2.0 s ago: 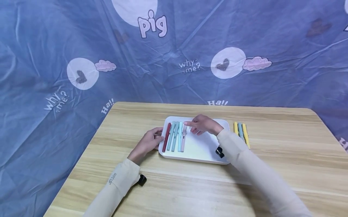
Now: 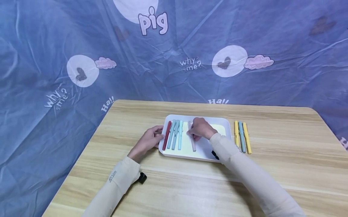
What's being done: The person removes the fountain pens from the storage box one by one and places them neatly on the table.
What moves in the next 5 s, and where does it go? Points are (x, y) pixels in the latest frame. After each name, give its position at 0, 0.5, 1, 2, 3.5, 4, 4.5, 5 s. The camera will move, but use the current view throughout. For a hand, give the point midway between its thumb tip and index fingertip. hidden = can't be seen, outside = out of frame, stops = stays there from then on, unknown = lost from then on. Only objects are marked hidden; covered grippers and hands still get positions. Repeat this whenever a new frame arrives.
pale pink fountain pen: (192, 136) (191, 138) (191, 136) (208, 124) (253, 130) (258, 134) (259, 137) (257, 138)
right hand: (193, 135) (193, 136) (193, 133) (209, 120) (253, 126) (258, 132) (258, 134) (257, 135)

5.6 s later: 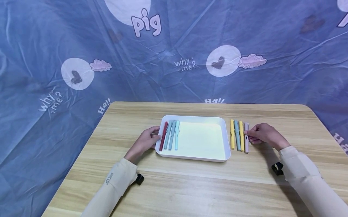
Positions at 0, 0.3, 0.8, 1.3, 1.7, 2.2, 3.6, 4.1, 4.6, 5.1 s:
pale pink fountain pen: (247, 137) (247, 137) (239, 137) stops
right hand: (252, 136) (252, 135) (252, 123) (244, 112) (226, 110) (203, 113) (180, 130) (183, 133) stops

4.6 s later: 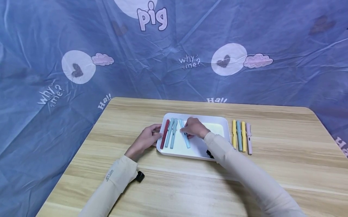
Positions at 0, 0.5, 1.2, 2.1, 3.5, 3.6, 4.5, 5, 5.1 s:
light blue fountain pen: (184, 134) (185, 133) (185, 133) (186, 132) (222, 120) (226, 121) (251, 127) (261, 132) (262, 133)
right hand: (186, 132) (186, 131) (186, 131) (187, 130) (222, 117) (226, 118) (253, 125) (261, 131) (262, 132)

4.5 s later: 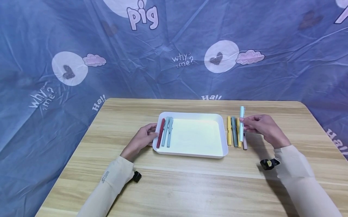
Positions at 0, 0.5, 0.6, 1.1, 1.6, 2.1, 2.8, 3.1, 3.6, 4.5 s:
light blue fountain pen: (241, 124) (250, 128) (251, 129) (253, 134) (250, 137) (248, 136) (240, 132) stops
right hand: (246, 122) (254, 127) (255, 128) (256, 133) (254, 135) (254, 135) (257, 134) (257, 126) (243, 116) (199, 115)

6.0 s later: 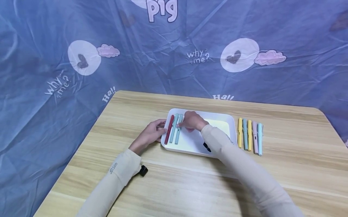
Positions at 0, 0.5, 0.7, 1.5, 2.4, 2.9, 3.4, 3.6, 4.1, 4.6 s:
gray-green fountain pen: (179, 130) (185, 129) (185, 129) (183, 128) (202, 116) (221, 115) (238, 121) (244, 122) (254, 126) (266, 133)
right hand: (185, 127) (188, 127) (187, 128) (186, 126) (204, 114) (224, 112) (241, 116) (247, 117) (258, 121) (270, 129)

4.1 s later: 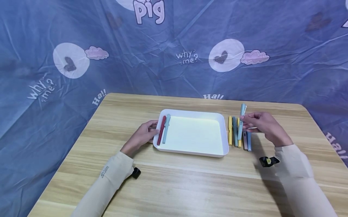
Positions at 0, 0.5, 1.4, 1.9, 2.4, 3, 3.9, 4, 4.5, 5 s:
gray-green fountain pen: (241, 122) (253, 128) (254, 137) (255, 137) (255, 136) (255, 135) (250, 134) stops
right hand: (246, 118) (258, 126) (259, 136) (260, 136) (260, 135) (262, 136) (250, 122) (243, 119) (200, 114) (179, 119)

